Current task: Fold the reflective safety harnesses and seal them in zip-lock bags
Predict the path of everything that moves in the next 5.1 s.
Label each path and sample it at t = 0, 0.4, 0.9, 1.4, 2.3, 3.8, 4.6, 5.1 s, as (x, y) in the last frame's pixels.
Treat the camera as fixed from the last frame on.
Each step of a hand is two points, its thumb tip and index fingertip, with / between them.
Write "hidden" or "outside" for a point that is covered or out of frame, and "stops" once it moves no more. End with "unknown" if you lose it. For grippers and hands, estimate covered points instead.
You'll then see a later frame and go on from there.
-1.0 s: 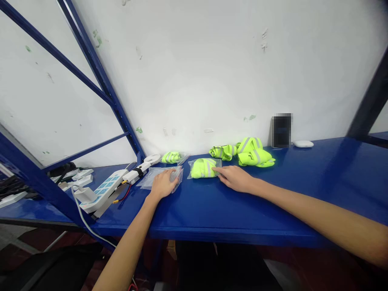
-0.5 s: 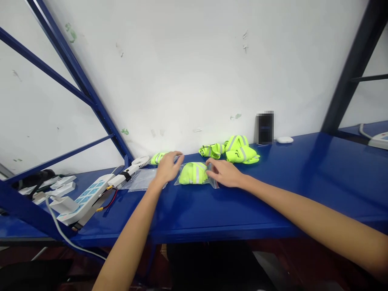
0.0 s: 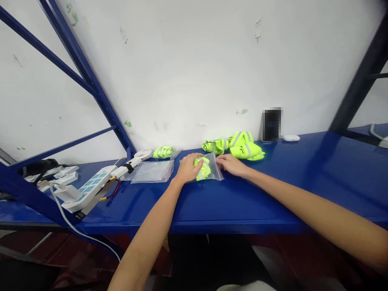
neon yellow reflective harness: (201, 168) (202, 168) (201, 168) (192, 168) (191, 169) (197, 171) (199, 168) (202, 167)
left hand: (202, 160)/(204, 156) (208, 163)/(208, 162) (213, 170)/(205, 169) (212, 167)/(207, 170) (212, 169)/(208, 172) (206, 161)/(207, 166) (191, 158)/(190, 157) (193, 155)/(196, 160)
right hand: (216, 160)/(214, 166) (215, 163)/(216, 167) (210, 165)/(212, 169) (209, 165)/(211, 168) (209, 166)/(210, 170) (209, 164)/(208, 167) (217, 168)/(220, 168) (214, 165)/(221, 173)

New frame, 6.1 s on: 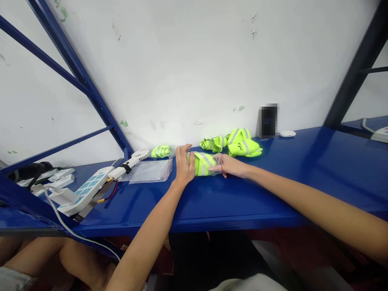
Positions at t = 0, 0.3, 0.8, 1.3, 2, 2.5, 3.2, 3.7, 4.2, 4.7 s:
clear zip-lock bag: (201, 164) (202, 164) (202, 156) (202, 153) (149, 162) (157, 167) (153, 170) stops
neon yellow reflective harness: (202, 164) (202, 164) (203, 155) (204, 154) (211, 159) (208, 160) (212, 153) (217, 150) stops
clear zip-lock bag: (163, 151) (163, 151) (163, 151) (163, 151) (163, 151) (163, 151) (163, 151) (167, 148) (195, 161) (196, 176)
neon yellow reflective harness: (161, 151) (161, 151) (161, 151) (161, 151) (161, 151) (161, 151) (161, 151) (165, 147) (192, 164) (192, 178)
left hand: (192, 153)/(192, 146) (192, 153)/(192, 146) (182, 149)/(184, 144) (180, 148)/(183, 149) (127, 157)/(124, 155) (160, 164)/(156, 157) (164, 154)/(160, 159) (170, 148)/(169, 149) (192, 147)/(189, 153) (197, 142)/(193, 152)
right hand: (208, 171)/(209, 169) (208, 170)/(207, 165) (211, 159)/(214, 158) (212, 158)/(210, 153) (217, 154)/(219, 146) (212, 164)/(209, 158) (215, 162)/(210, 149) (210, 168)/(201, 167) (211, 151)/(203, 162) (210, 167)/(211, 169)

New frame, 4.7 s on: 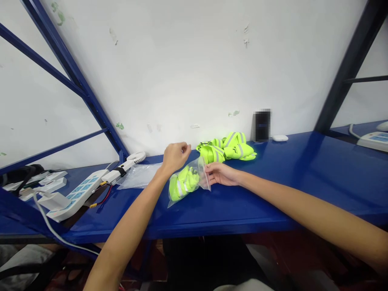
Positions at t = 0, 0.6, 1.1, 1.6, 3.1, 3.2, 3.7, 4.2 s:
left hand: (192, 145)/(188, 155) (209, 163)/(199, 174) (203, 158)/(203, 159) (203, 161)/(204, 162) (201, 167)/(197, 176) (200, 168)/(198, 176) (200, 170)/(191, 180) (201, 171)/(193, 179)

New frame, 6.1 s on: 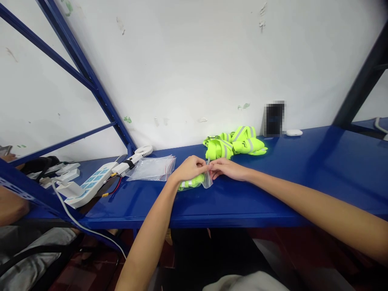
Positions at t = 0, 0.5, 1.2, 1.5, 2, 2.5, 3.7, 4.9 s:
clear zip-lock bag: (194, 179) (192, 178) (196, 179) (197, 175) (196, 175) (200, 174) (201, 171) (205, 174)
neon yellow reflective harness: (192, 180) (191, 180) (193, 180) (194, 178) (193, 177) (196, 177) (200, 172) (206, 175)
left hand: (212, 167)/(202, 175) (205, 164)/(201, 172) (209, 167)/(203, 172) (205, 161)/(198, 168) (202, 157)/(199, 165) (204, 160)/(198, 169) (201, 161)/(201, 160) (210, 170)/(211, 165)
right hand: (207, 168)/(208, 174) (207, 169)/(208, 174) (215, 171)/(218, 174) (217, 172)/(220, 174) (215, 172)/(217, 176) (218, 158)/(214, 151) (207, 167)/(216, 174) (212, 176)/(214, 176)

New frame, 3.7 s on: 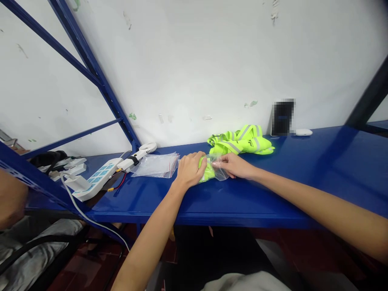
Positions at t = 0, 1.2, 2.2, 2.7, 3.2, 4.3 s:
clear zip-lock bag: (206, 169) (210, 171) (212, 182) (157, 156) (160, 164) (150, 164)
neon yellow reflective harness: (204, 170) (211, 173) (245, 169) (218, 180) (216, 185) (201, 187)
left hand: (206, 159)/(206, 157) (215, 168)/(215, 163) (205, 175)/(200, 171) (160, 148)/(160, 147) (164, 159)/(167, 153) (194, 152)/(206, 152)
right hand: (212, 165)/(221, 173) (217, 175)/(219, 175) (257, 170)/(257, 171) (231, 176)/(227, 176) (230, 160)/(220, 160) (209, 173)/(207, 167)

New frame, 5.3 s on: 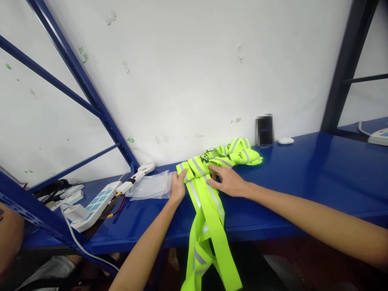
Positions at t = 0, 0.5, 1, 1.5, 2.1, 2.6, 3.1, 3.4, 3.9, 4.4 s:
neon yellow reflective harness: (204, 196) (211, 206) (210, 209) (216, 211) (217, 211) (219, 208) (217, 211) (214, 212) (214, 214) (214, 210)
right hand: (209, 178)/(204, 169) (210, 170)/(209, 164) (208, 172)/(204, 171) (210, 173)/(211, 178) (208, 178)/(207, 174) (216, 169)/(216, 168) (212, 172)/(207, 169) (209, 176)/(206, 168) (211, 179)/(207, 175) (211, 168)/(218, 171)

